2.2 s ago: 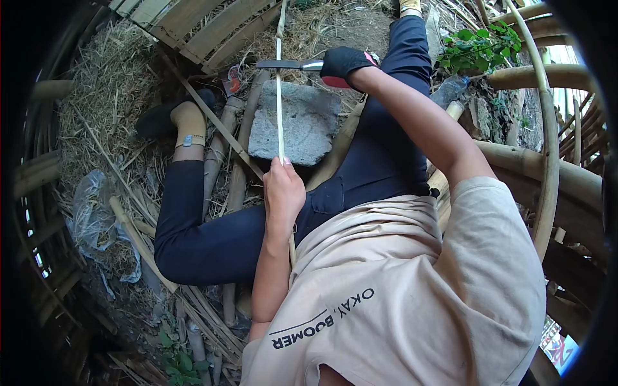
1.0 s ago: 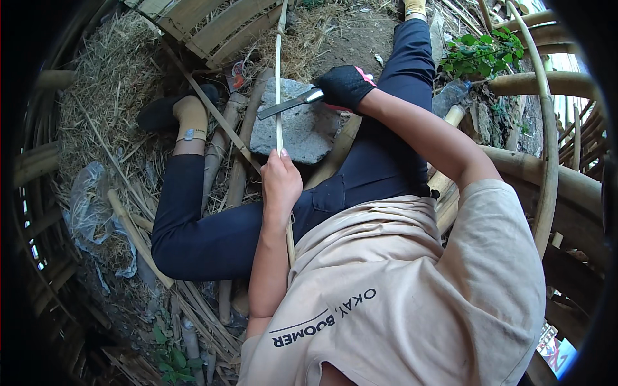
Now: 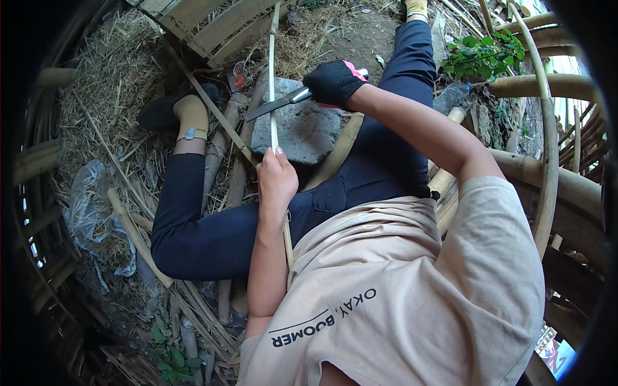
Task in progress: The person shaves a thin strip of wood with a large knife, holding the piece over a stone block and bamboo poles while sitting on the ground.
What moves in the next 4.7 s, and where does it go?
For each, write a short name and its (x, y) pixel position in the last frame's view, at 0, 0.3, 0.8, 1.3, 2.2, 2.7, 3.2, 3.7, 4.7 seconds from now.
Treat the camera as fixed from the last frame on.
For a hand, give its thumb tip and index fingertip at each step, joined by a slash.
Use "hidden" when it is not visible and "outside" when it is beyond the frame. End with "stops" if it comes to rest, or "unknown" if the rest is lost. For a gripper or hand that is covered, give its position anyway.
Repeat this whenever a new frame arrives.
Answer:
large metal-handled knife: (297, 96) (291, 97) (295, 100) (286, 119) (294, 68) (286, 114) (288, 97) (293, 65) (268, 96)
left hand: (279, 147)/(280, 155) (276, 150)/(277, 159) (278, 157)/(285, 167) (274, 160)/(277, 169) (275, 163)/(279, 174) (270, 160)/(273, 171) (275, 161)/(276, 171) (277, 161)/(279, 171) (296, 161)/(272, 133)
right hand: (316, 95)/(316, 92) (311, 95)/(311, 92) (318, 96)/(316, 96) (306, 110)/(307, 109) (314, 70)/(314, 69) (308, 110)/(307, 107) (310, 91)/(309, 88) (316, 70)/(316, 69) (256, 126)/(264, 133)

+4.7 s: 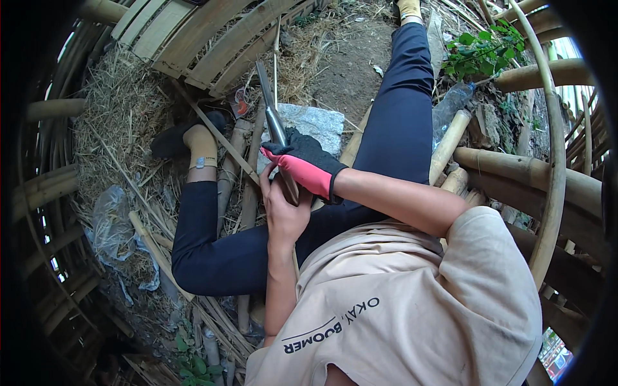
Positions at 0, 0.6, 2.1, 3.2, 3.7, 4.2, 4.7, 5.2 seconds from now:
large metal-handled knife: (273, 121) (257, 133) (207, 146) (312, 252) (256, 220) (222, 180) (242, 174) (248, 164)
thin bamboo strip: (280, 154) (287, 153) (287, 158) (334, 173) (396, 148) (430, 125) (386, 136) (408, 121)
left hand: (304, 183)/(279, 158) (293, 172)/(280, 158) (227, 178)/(221, 164) (322, 314)/(320, 294) (273, 269)/(292, 249) (240, 209)/(255, 201) (263, 201)/(273, 199) (268, 190)/(276, 189)
right hand: (264, 151)/(274, 155) (300, 144)/(297, 148) (269, 111)/(267, 131) (297, 126)/(293, 143) (355, 121)/(357, 136) (399, 130)/(407, 140) (368, 144)/(369, 162) (397, 108)/(384, 129)

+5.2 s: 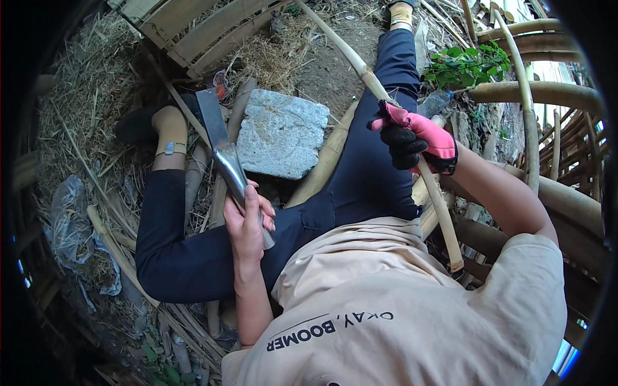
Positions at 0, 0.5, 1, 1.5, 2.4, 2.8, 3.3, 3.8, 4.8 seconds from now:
large metal-handled knife: (225, 156) (232, 157) (237, 154) (239, 155) (216, 170) (246, 143) (248, 143) (248, 141) (242, 135)
thin bamboo strip: (399, 121) (395, 129) (394, 114) (371, 105) (306, 155) (314, 158) (312, 160) (311, 157) (311, 154)
left hand: (248, 186)/(255, 185) (254, 186)/(259, 185) (260, 185)/(263, 185) (262, 183)/(264, 185) (232, 182)/(222, 178) (248, 155)/(230, 167) (256, 151)/(238, 165) (255, 149)/(236, 163) (240, 143)/(231, 151)
right hand: (388, 108)/(375, 127) (379, 124)/(371, 151) (367, 99)/(362, 121) (362, 111)/(373, 107) (302, 140)/(293, 157) (299, 147)/(304, 172) (295, 175)/(301, 186) (296, 161)/(284, 167) (294, 162)/(288, 169)

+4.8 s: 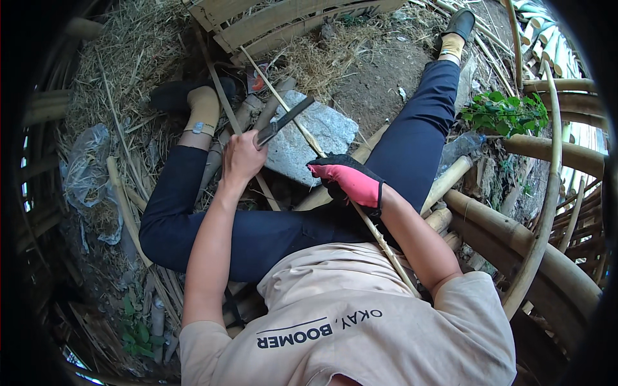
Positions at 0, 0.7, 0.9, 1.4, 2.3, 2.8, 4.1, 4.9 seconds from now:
large metal-handled knife: (270, 130) (261, 121) (277, 138) (273, 121) (279, 138) (271, 131) (269, 120) (281, 127)
left hand: (266, 138)/(256, 143) (259, 128)/(253, 132) (269, 140)/(262, 143) (263, 131)/(259, 133) (269, 144)/(263, 146) (263, 137)/(258, 139) (262, 129)/(258, 131) (272, 133)/(267, 134)
right hand: (312, 169)/(306, 174) (321, 165)/(322, 178) (321, 167)/(313, 172) (320, 165)/(317, 170) (320, 166)/(315, 169) (319, 163)/(314, 164) stops

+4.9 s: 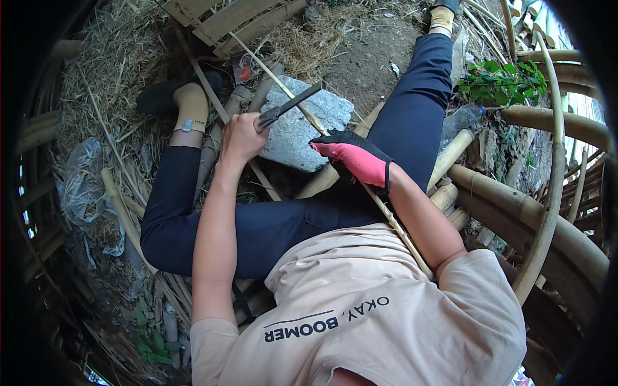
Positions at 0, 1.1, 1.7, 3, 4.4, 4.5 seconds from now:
large metal-handled knife: (271, 116) (251, 101) (258, 100) (261, 94) (239, 110) (250, 110)
thin bamboo strip: (334, 147) (331, 149) (334, 146) (333, 134) (329, 146) (333, 143)
left hand: (263, 123)/(258, 125) (251, 115)/(249, 117) (256, 111)/(251, 113) (251, 110)/(247, 111) (236, 118)/(232, 120) (243, 121)/(238, 122)
right hand: (315, 147)/(309, 149) (310, 149)/(309, 153) (316, 146)/(307, 148) (330, 138)/(318, 143) (305, 141)/(297, 147) (309, 140)/(301, 146)

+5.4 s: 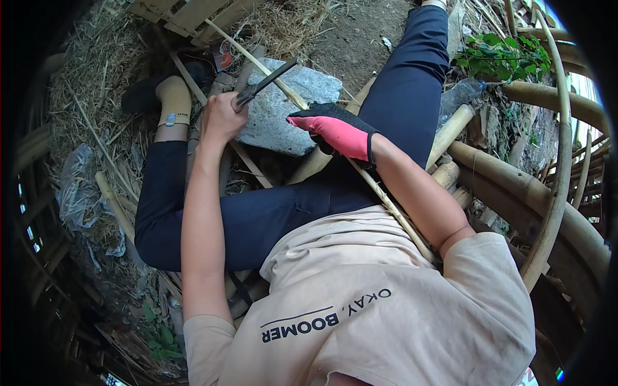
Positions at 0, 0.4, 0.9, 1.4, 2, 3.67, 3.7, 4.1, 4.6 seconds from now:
large metal-handled knife: (248, 94) (249, 102) (230, 87) (226, 85) (240, 96) (223, 83) (230, 85) (232, 79) (230, 78)
left hand: (241, 101)/(237, 104) (242, 110)/(236, 112) (230, 100)/(224, 103) (228, 96)/(223, 100) (237, 102)/(231, 105) (227, 88)/(221, 93) (230, 89)/(224, 94) (232, 88)/(229, 92) (233, 84)/(231, 87)
right hand: (292, 121)/(285, 122) (291, 122)/(297, 138) (289, 127)/(287, 130) (290, 131)/(289, 136) (294, 130)/(292, 142) (291, 128)/(293, 140) (291, 127)/(298, 142) (292, 127)/(306, 143) (299, 124)/(308, 140)

